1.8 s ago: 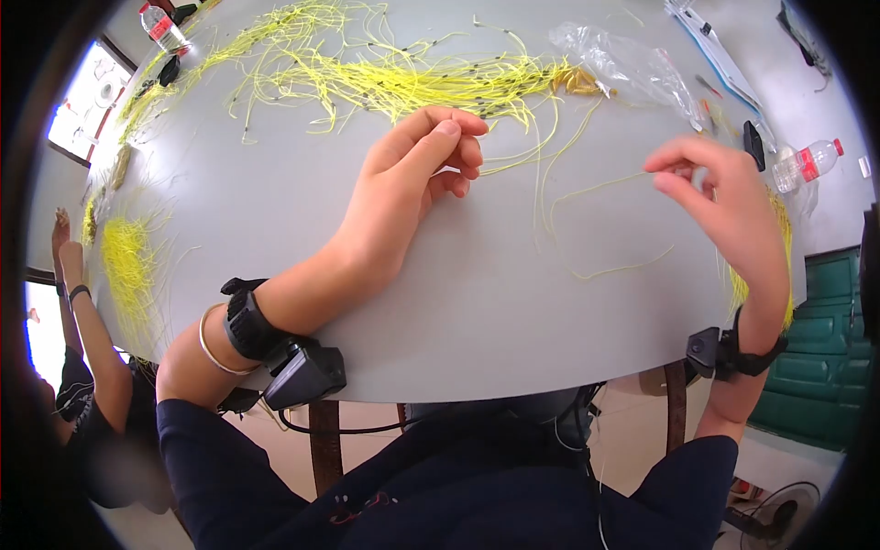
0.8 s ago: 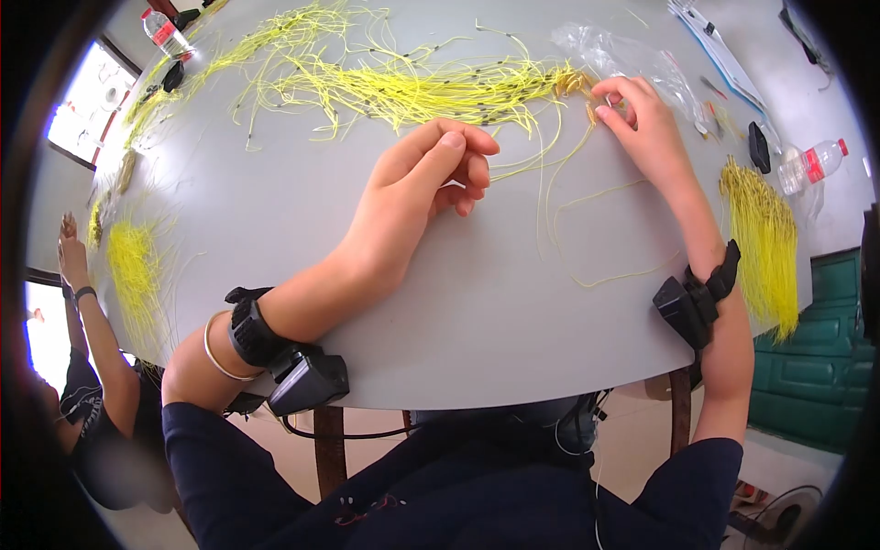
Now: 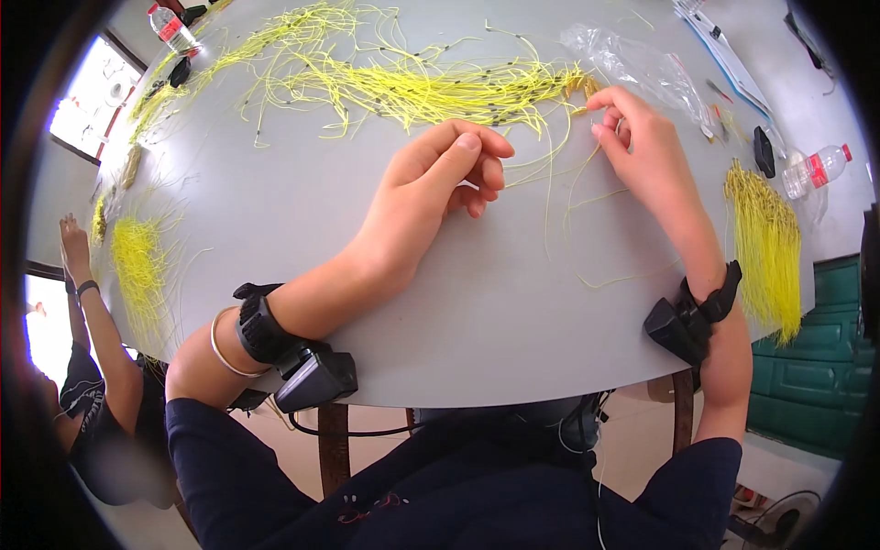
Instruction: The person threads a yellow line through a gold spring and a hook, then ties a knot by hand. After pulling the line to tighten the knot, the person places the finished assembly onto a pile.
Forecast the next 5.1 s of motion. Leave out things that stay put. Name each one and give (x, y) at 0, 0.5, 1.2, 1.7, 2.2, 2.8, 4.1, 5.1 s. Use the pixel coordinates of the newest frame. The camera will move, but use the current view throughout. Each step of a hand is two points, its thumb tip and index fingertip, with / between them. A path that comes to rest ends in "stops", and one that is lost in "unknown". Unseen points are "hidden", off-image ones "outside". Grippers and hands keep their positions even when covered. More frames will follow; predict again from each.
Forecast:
gold spring: (580, 111) (530, 183) (557, 255) (521, 169) (531, 177) (567, 275) (526, 174) (524, 182)
yellow line with black bead: hidden hidden hidden (552, 147) (565, 190) (564, 195) (616, 218) (594, 241)
left hand: (471, 135)/(503, 154) (526, 188)/(523, 189) (537, 261)/(535, 263) (503, 174)/(503, 170) (517, 183)/(517, 185) (544, 263)/(548, 264) (515, 179)/(517, 183) (512, 184)/(512, 187)
right hand: (596, 129)/(598, 115) (544, 165)/(538, 163) (529, 170)/(511, 143) (604, 125)/(574, 105) (547, 159)/(529, 151) (577, 138)/(546, 133) (562, 144)/(550, 158) (541, 176)/(533, 174)

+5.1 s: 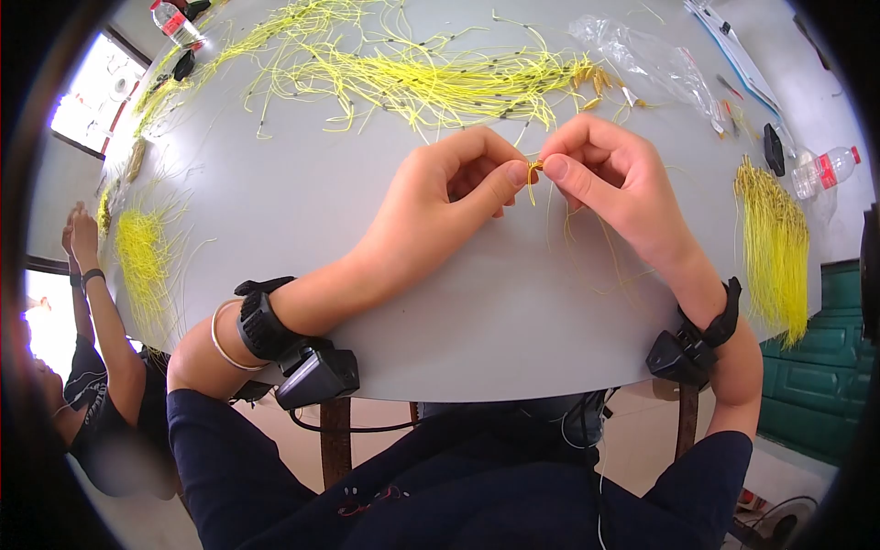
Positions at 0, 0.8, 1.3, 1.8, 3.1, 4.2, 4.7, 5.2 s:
gold spring: (533, 172) (533, 184) (515, 198) (527, 198) (524, 201) (523, 191) (516, 191) (533, 191)
yellow line with black bead: (605, 234) (605, 252) (604, 255) (606, 254) (520, 172) (539, 173) (509, 170) (517, 175)
left hand: (521, 174)/(521, 177) (513, 159)/(500, 150) (516, 164)/(503, 139) (521, 170)/(508, 140) (494, 139)/(510, 97) (499, 137)/(509, 157) (466, 111)/(478, 128) (477, 124)/(486, 122)
right hand: (551, 166)/(543, 164) (539, 180)/(536, 172) (525, 189)/(526, 182) (530, 183)/(534, 184) (544, 210)/(551, 203) (570, 174)/(575, 177) (554, 199)/(553, 195) (580, 183)/(560, 173)

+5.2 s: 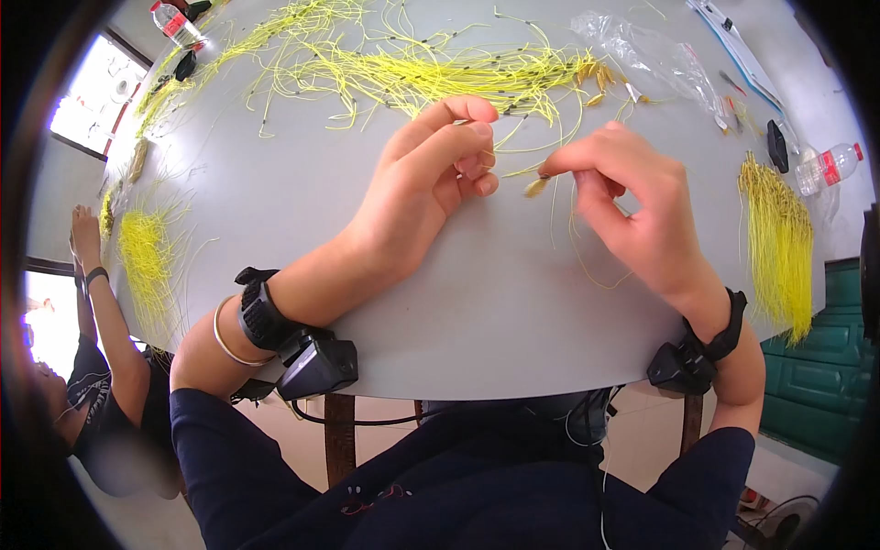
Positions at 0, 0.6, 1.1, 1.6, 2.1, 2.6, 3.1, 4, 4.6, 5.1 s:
gold spring: (536, 187) (530, 147) (529, 198) (535, 206) (516, 215) (496, 224) (504, 209) (517, 255) (508, 244) (509, 241)
yellow line with black bead: (520, 170) (561, 134) (546, 166) (556, 161) (564, 184) (520, 219) (528, 233) (584, 168) (473, 186) (475, 181)
left hand: (480, 120)/(488, 118) (473, 116)/(497, 104) (509, 142)/(516, 103) (537, 179)/(546, 135) (544, 206)/(553, 139) (535, 187)/(535, 110) (530, 172)/(519, 89) (548, 235)/(551, 123) (543, 205)/(534, 161) (542, 209)/(519, 172)
right hand: (583, 179)/(563, 168) (612, 160)/(590, 140) (570, 205)/(551, 208) (597, 139)/(578, 132) (600, 138)/(578, 127) (547, 190)/(532, 179) (584, 161)/(560, 163) (703, 98)/(677, 97) (582, 163)/(552, 169) (557, 197)/(547, 191)

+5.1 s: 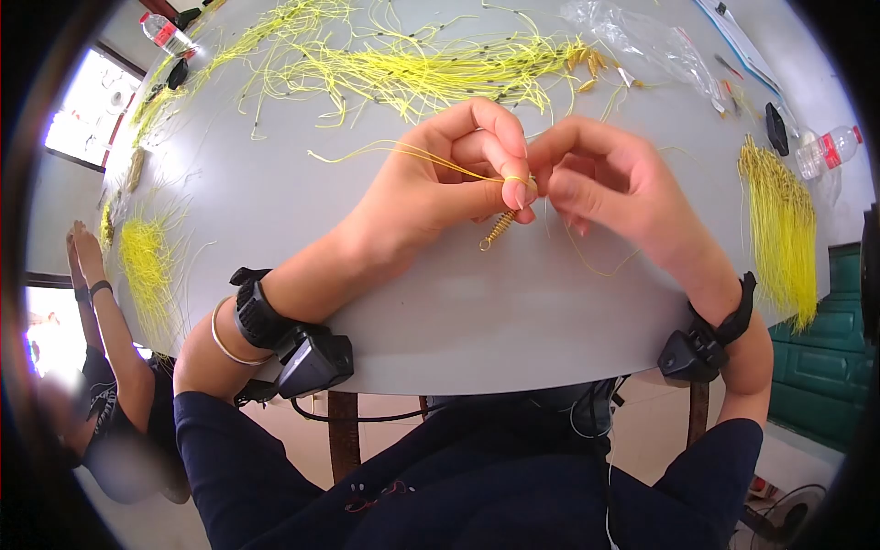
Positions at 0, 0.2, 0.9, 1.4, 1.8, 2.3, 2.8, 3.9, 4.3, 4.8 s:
gold spring: (498, 230) (500, 236) (505, 226) (501, 224) (507, 313) (521, 271) (535, 225) hidden hidden hidden
yellow line with black bead: (461, 170) (467, 177) (474, 180) (597, 139) (630, 207) (607, 199) (610, 167) (570, 144) (549, 177) (594, 153)
left hand: (531, 196)/(505, 159) (528, 199)/(517, 162) (535, 188)/(512, 157) (529, 182)/(515, 139) (543, 301)/(592, 194) (561, 218)/(532, 281) (564, 250)/(554, 266) (533, 170)/(527, 196) (547, 186)/(525, 225) (532, 182)/(495, 222)
right hand: (545, 183)/(536, 177) (544, 194)/(538, 187) (571, 169)/(558, 174) (720, 53)/(706, 50) (740, 60)/(737, 60) (709, 102)/(693, 95) (742, 79)/(729, 73) (562, 168)/(527, 163) (564, 198)/(556, 190) (649, 104)/(645, 101)

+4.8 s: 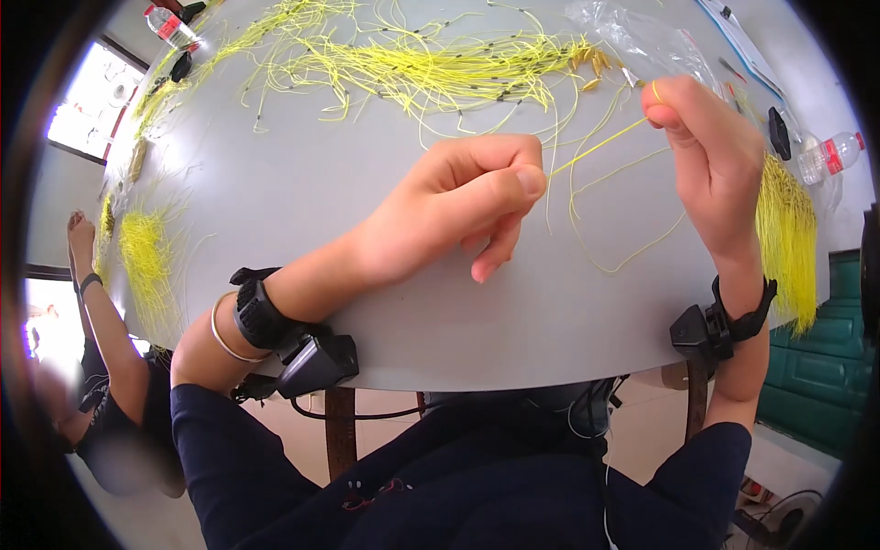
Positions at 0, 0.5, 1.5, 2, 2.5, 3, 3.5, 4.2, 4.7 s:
gold spring: hidden (539, 158) (558, 217) (558, 319) (558, 349) (563, 343) stops
yellow line with black bead: (598, 146) (570, 110) (571, 211) (561, 281) (564, 347) (570, 347) stops
left hand: (536, 173)/(498, 213) (538, 174)/(557, 173) (546, 214)/(523, 211) (548, 320)/(575, 286) (538, 354)/(539, 348) (539, 347)/(540, 341) (543, 344)/(539, 339) (547, 348)/(532, 349) (548, 342)/(533, 342)
right hand: (653, 99)/(649, 96) (606, 118)/(576, 72) (588, 198)/(588, 194) (575, 265)/(571, 252) (756, 479)/(777, 431) (764, 486)/(791, 383) (814, 316)/(779, 259) (508, 164)/(474, 136) (587, 135)/(527, 121)

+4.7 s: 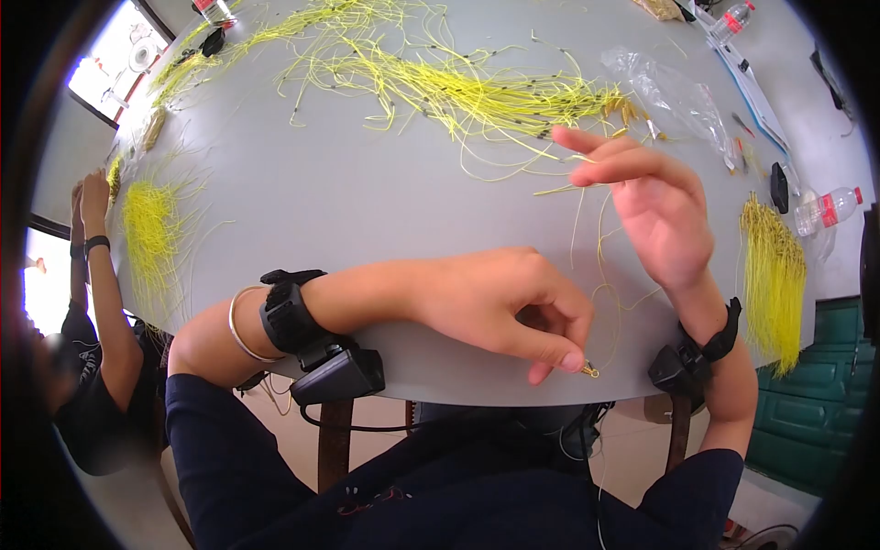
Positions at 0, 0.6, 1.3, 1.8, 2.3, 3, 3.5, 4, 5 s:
gold spring: (588, 368) (575, 179) (562, 177) (568, 182) (572, 185) (567, 194) (563, 200) (565, 221) (581, 198)
yellow line with black bead: (593, 367) (589, 186) (579, 172) (581, 181) (583, 182) (568, 199) (564, 184) (571, 193) (594, 168)
left hand: (573, 366)/(557, 366) (562, 180)/(558, 199) (553, 160)/(558, 206) (556, 166)/(558, 210) (564, 181)/(560, 218) (555, 210)/(553, 186) (549, 181)/(537, 172) (564, 201)/(549, 192) (578, 192)/(594, 175)
right hand: (631, 193)/(587, 174) (616, 170)/(604, 157) (596, 190)/(592, 164) (592, 199)/(592, 168) (588, 186)/(588, 153) (575, 201)/(581, 179) (574, 197)/(573, 182) (576, 199)/(577, 202) (599, 179)/(589, 179)

